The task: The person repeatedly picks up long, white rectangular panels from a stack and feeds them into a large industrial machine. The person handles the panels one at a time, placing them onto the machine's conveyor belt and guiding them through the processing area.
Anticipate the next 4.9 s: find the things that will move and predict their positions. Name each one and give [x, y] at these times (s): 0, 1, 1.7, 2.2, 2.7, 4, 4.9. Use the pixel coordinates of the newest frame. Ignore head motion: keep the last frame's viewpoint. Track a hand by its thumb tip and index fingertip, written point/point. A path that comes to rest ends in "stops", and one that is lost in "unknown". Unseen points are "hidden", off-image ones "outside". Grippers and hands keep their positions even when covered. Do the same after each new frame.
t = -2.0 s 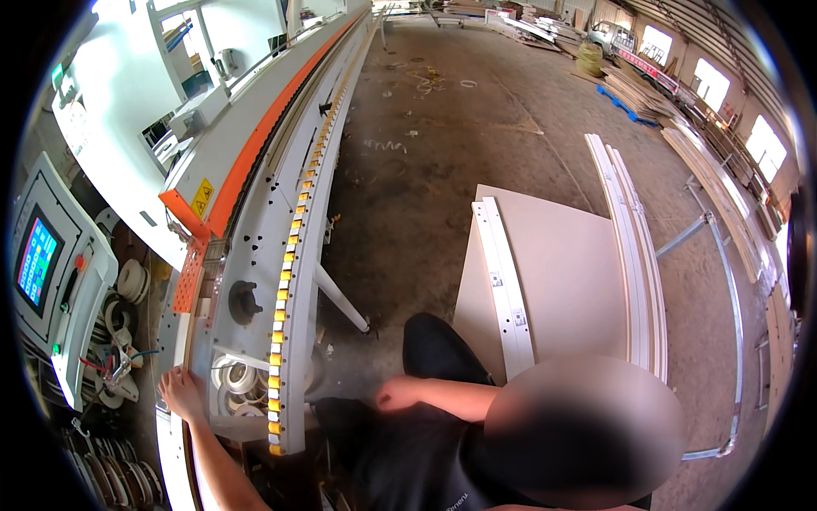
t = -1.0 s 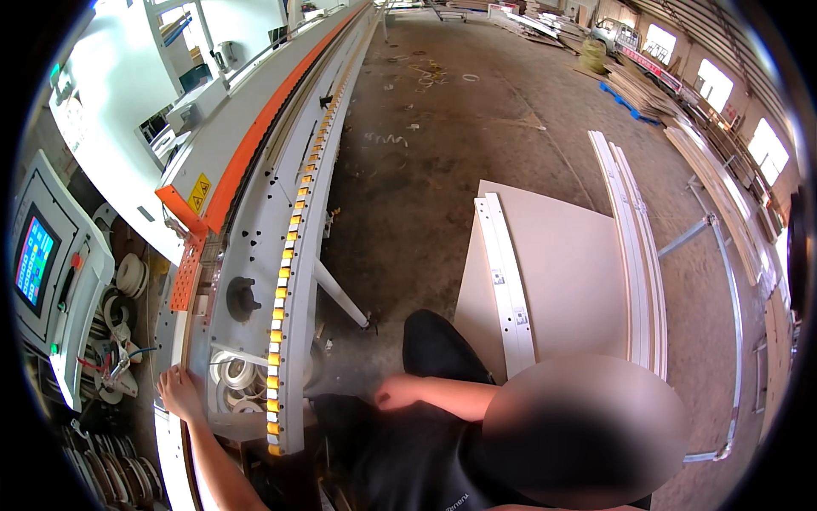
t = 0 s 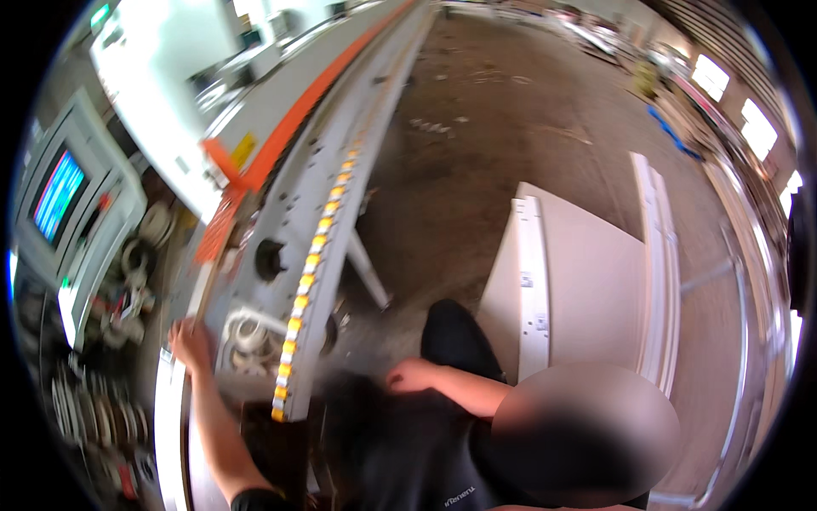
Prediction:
long white panel strip: [186, 347] [189, 336] [193, 328] [207, 284] [224, 238] hidden hidden
long white panel strip: [537, 284] [537, 284] [537, 284] [537, 284] [537, 284] [540, 293] [548, 296]
left hand: [195, 320]/[193, 319] [216, 268]/[214, 268] [182, 415]/[180, 413] [188, 367]/[186, 367] [202, 314]/[202, 314] [214, 287]/[213, 289] [218, 289]/[217, 291]
right hand: [395, 388]/[390, 384] [399, 385]/[396, 381] [402, 388]/[400, 384] [402, 391]/[400, 386] [401, 391]/[398, 386] [547, 329]/[562, 323] [546, 339]/[560, 339]

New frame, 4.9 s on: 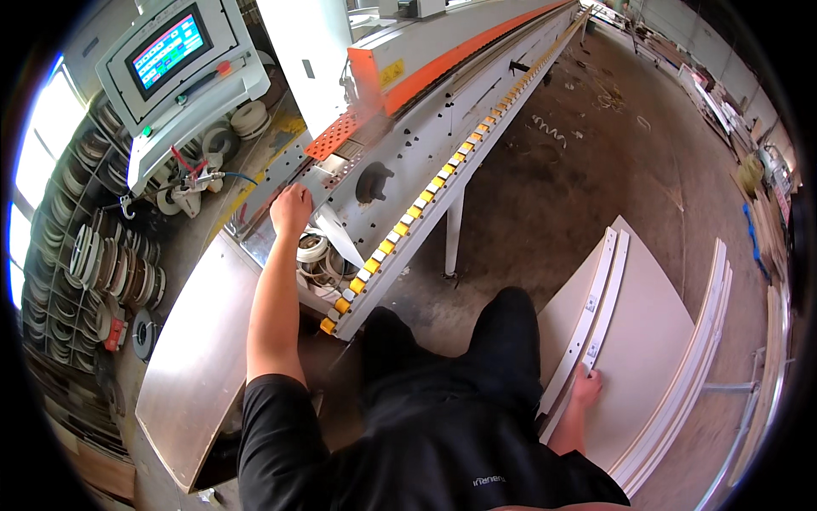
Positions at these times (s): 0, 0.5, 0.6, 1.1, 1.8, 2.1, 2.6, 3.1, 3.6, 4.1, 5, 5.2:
long white panel strip: [601, 326] [607, 337] [613, 335] [491, 293] [283, 253] [264, 245] [259, 239] [240, 249] [241, 249] [241, 250] [242, 246] [244, 243]
left hand: [308, 191]/[304, 193] [307, 195]/[305, 196] [308, 198]/[306, 198] [474, 326]/[496, 312] [255, 299]/[252, 286] [236, 294]/[232, 282] [274, 228]/[274, 223] [276, 211]/[276, 209] stops
right hand: [580, 366]/[590, 372] [590, 380]/[601, 377] [594, 385]/[607, 379] [545, 355]/[558, 336] [499, 337]/[501, 331] [489, 346]/[494, 344] [485, 342]/[489, 343] [485, 335]/[489, 338] stops

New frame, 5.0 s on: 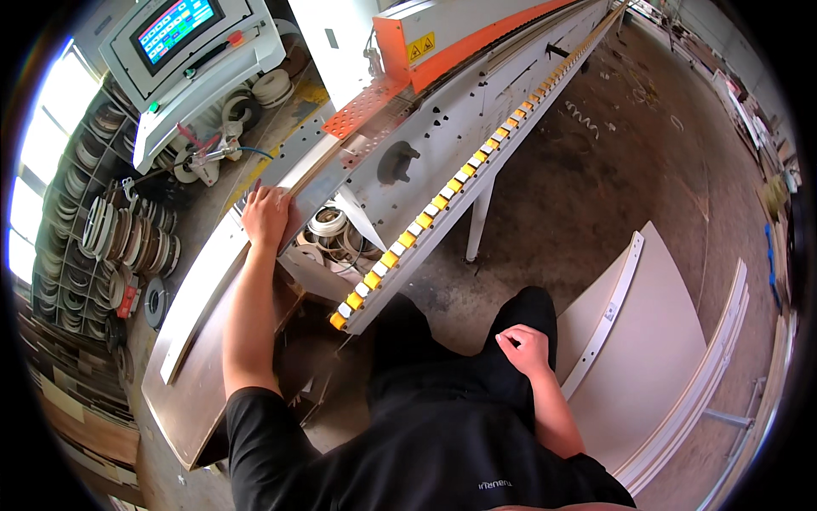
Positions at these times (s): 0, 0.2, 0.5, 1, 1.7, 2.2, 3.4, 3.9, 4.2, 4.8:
long white panel strip: [253, 227] [255, 225] [265, 215] [287, 185] [292, 178] [348, 121] hidden hidden hidden hidden
long white panel strip: [608, 317] [608, 317] [608, 317] [608, 317] [608, 317] [608, 317] [564, 315] [471, 324] [357, 229] [264, 229]
left hand: [286, 196]/[282, 191] [289, 193]/[285, 190] [318, 164]/[314, 167] [296, 187]/[291, 178] [237, 254]/[236, 253] [270, 204]/[268, 203] [449, 300]/[468, 292] [412, 327]/[416, 324] [292, 281]/[291, 269] [281, 229]/[279, 215]
right hand: [501, 336]/[505, 339] [499, 335]/[503, 338] [499, 334]/[503, 337] [508, 331]/[512, 335] [501, 329]/[506, 333] [515, 323]/[517, 325] [566, 388]/[585, 376] [527, 353]/[545, 335] [514, 346]/[522, 341] [497, 346]/[506, 348]

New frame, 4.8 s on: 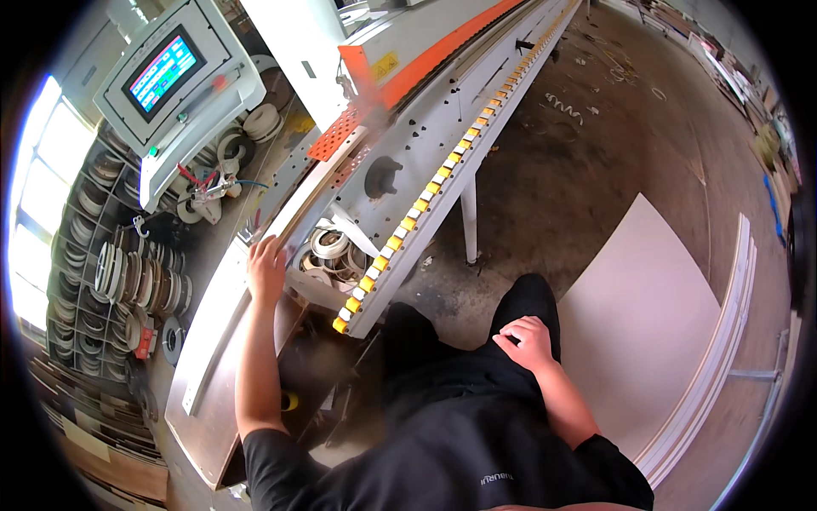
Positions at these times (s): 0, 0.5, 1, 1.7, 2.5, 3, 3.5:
long white panel strip: [264, 253] [253, 255] [253, 257] [267, 235] [270, 233] [266, 236] [264, 237]
left hand: [280, 252]/[276, 240] [284, 215]/[283, 216] [284, 215]/[281, 216] stops

